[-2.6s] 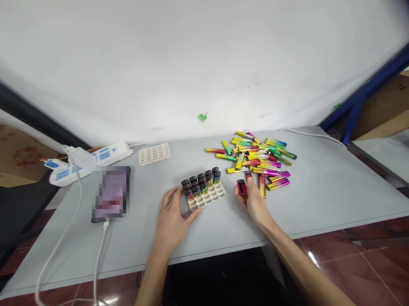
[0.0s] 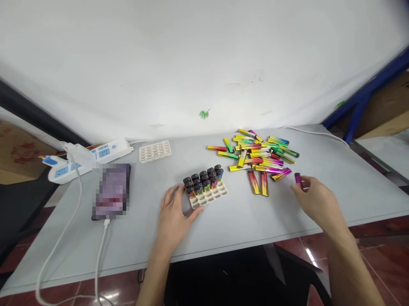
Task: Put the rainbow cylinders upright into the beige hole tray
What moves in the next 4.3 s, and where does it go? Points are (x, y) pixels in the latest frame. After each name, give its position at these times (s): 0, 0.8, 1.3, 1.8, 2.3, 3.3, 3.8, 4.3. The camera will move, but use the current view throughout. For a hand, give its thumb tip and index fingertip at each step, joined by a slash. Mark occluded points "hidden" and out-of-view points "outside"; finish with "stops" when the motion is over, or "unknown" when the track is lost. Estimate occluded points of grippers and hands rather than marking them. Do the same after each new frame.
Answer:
magenta and gold lighter: (298, 180) (244, 177) (242, 176) (240, 175) (224, 178) stops
right hand: (291, 184)/(295, 181) (243, 164)/(244, 184) unknown

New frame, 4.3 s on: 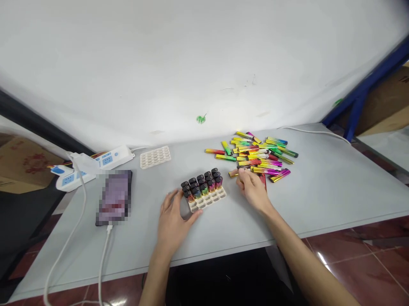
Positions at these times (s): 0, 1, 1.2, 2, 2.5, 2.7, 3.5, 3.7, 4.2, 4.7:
silver and gold lighter: (241, 168) (242, 181) (242, 182) (217, 198) (194, 202) (194, 202) (190, 201) stops
silver and gold lighter: (236, 173) (236, 173) (236, 173) (236, 173) (236, 173) (236, 173) (238, 172) (235, 167) (242, 173) (245, 178)

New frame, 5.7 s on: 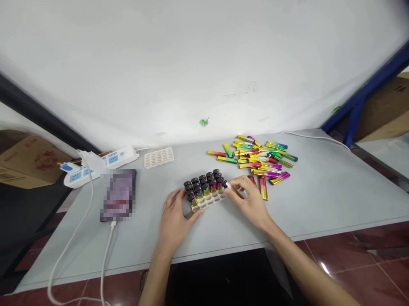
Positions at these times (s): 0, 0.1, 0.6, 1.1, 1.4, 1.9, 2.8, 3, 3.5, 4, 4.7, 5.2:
silver and gold lighter: (228, 186) (226, 191) (204, 197) (200, 197) stops
red and gold lighter: (252, 181) (252, 181) (252, 181) (252, 181) (247, 180) (241, 179) (241, 178) (245, 183) (247, 183) (246, 184) (223, 191) (207, 193)
right hand: (226, 188)/(227, 189) (221, 194)/(222, 191) (203, 201)/(199, 195) (203, 200)/(202, 193) (235, 188)/(238, 184) (238, 182)/(236, 176) (237, 174)/(238, 179) (245, 170)/(239, 186) (246, 170)/(243, 189) (246, 172)/(241, 191) (218, 195)/(218, 189) (209, 199)/(211, 193)

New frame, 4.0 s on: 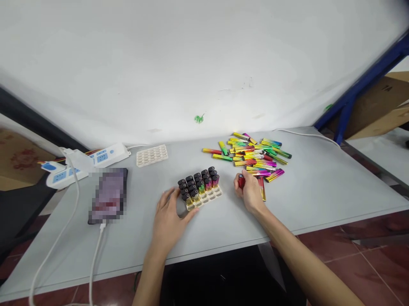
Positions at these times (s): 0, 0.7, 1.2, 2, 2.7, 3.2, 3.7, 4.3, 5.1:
red and gold lighter: (241, 182) (218, 190) (202, 192) stops
green and gold lighter: (222, 157) (222, 157) (222, 157) (224, 159) (234, 170) (237, 169) (234, 170) (222, 185) (211, 187)
right hand: (242, 170)/(237, 189) (213, 193)/(213, 187) (204, 197)/(206, 191) (229, 157)/(231, 157) (235, 158)/(233, 177) (239, 157)/(237, 177) (237, 160)/(230, 177) (223, 186)/(222, 181) (215, 189)/(214, 188)

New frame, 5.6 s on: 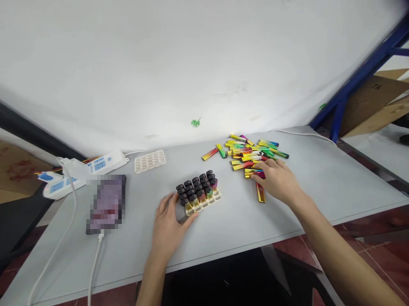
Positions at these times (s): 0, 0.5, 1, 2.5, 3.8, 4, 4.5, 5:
magenta and gold lighter: (256, 175) (254, 174) (240, 167) (240, 178) (216, 189) stops
red and gold lighter: (242, 166) (242, 166) (242, 166) (242, 166) (242, 166) (242, 166) (238, 174) (230, 181)
left hand: (193, 211)/(177, 194) (193, 211)/(177, 194) (193, 211)/(177, 194) (193, 211)/(177, 195) (193, 211)/(177, 195) (192, 211)/(176, 194) (190, 208)/(170, 190) (190, 209)/(173, 193)
right hand: (254, 174)/(256, 169) (256, 175)/(256, 175) (235, 167)/(234, 170) (237, 166)/(241, 187) (217, 192)/(221, 190) (223, 184)/(222, 190) (231, 178)/(233, 178) (231, 184)/(229, 179)

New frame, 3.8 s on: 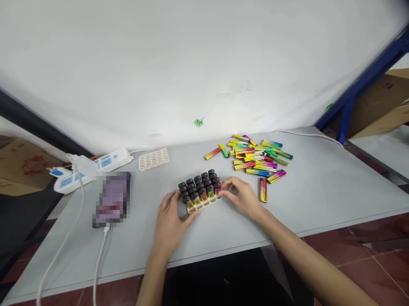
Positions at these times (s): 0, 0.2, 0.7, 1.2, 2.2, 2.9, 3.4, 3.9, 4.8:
red and gold lighter: (245, 166) (245, 166) (240, 174) (232, 180) (224, 178) stops
red and gold lighter: (263, 190) (263, 190) (263, 190) (263, 190) (256, 189) (240, 187) stops
left hand: (194, 209)/(179, 192) (194, 209)/(178, 192) (192, 206)/(172, 188) (192, 206)/(175, 191) (196, 213)/(178, 196) (194, 213)/(176, 197) stops
right hand: (219, 191)/(222, 189) (225, 183)/(224, 189) (233, 178)/(235, 178) (233, 184)/(231, 178) (253, 189)/(250, 184) (230, 170)/(227, 164) (242, 169)/(239, 164) (236, 171)/(233, 172) (245, 164)/(247, 160)

